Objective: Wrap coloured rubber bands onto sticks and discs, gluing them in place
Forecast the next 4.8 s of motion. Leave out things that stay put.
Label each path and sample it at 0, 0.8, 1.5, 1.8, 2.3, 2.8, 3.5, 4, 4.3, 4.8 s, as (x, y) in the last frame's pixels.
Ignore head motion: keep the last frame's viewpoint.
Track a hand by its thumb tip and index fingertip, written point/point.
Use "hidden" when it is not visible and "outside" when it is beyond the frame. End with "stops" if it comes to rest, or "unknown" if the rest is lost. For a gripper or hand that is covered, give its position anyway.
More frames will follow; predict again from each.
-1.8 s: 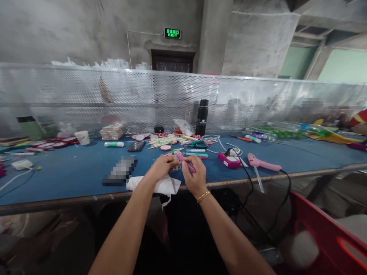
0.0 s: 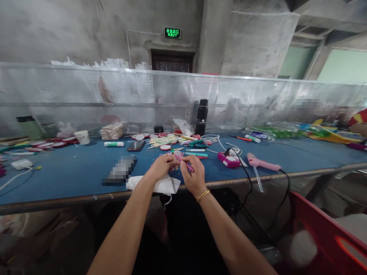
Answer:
purple-pink pen tool: (185, 163) (186, 164) (186, 163) (187, 164) (187, 164) (185, 164) (186, 163) (185, 163) (186, 164) (193, 157)
right hand: (183, 162)/(182, 162) (184, 161)/(182, 162) (184, 162)/(182, 162) (184, 162)/(182, 163) (184, 162)/(182, 163) (183, 163)/(181, 163) (184, 162)/(182, 162) (183, 162)/(181, 163) (183, 162)/(182, 162) (187, 159)/(183, 153)

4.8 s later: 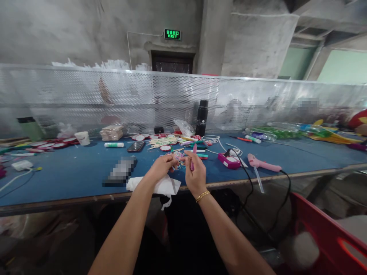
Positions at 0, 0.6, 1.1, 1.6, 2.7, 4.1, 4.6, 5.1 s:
purple-pink pen tool: (193, 158) (189, 160) (204, 151) (200, 149) (186, 159) (198, 164) (211, 165) (211, 165)
small craft stick with coloured bands: (175, 157) (176, 158) (167, 150) (162, 147) (157, 146) stops
left hand: (180, 160)/(177, 167) (180, 159)/(176, 165) (174, 155)/(173, 156) (171, 153)/(169, 153) (167, 150)/(163, 155) (166, 152)/(165, 154) (167, 151)/(165, 154) (169, 152)/(170, 151)
right hand: (187, 159)/(183, 154) (179, 163)/(182, 160) (192, 158)/(193, 157) (199, 162)/(195, 160) (187, 159)/(183, 159) (205, 163)/(204, 163) (197, 157)/(194, 157) (195, 158)/(194, 157)

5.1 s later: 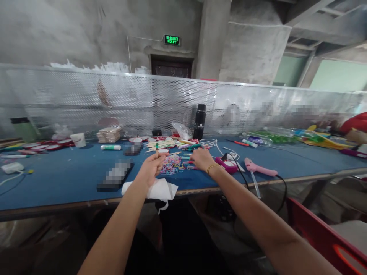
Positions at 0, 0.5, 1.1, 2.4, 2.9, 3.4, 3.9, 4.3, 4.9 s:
coral-red pen tool: (189, 163) (178, 156) (188, 157) (203, 158) (192, 168) (194, 168) (190, 170) stops
small craft stick with coloured bands: (157, 150) (160, 152) (165, 153) (166, 154) (173, 161) stops
left hand: (167, 156)/(168, 156) (172, 157)/(170, 155) (170, 156)/(166, 162) (171, 159)/(174, 159) (178, 165)/(174, 172) (178, 165)/(175, 171) (180, 164)/(175, 171) (181, 166)/(177, 169) (179, 165)/(175, 172)
right hand: (193, 162)/(192, 161) (176, 159)/(173, 159) (180, 150)/(174, 158) (200, 161)/(198, 157) (187, 161)/(185, 156) (186, 161)/(186, 158) (183, 164)/(183, 166) (182, 166)/(180, 166) (182, 165)/(180, 163)

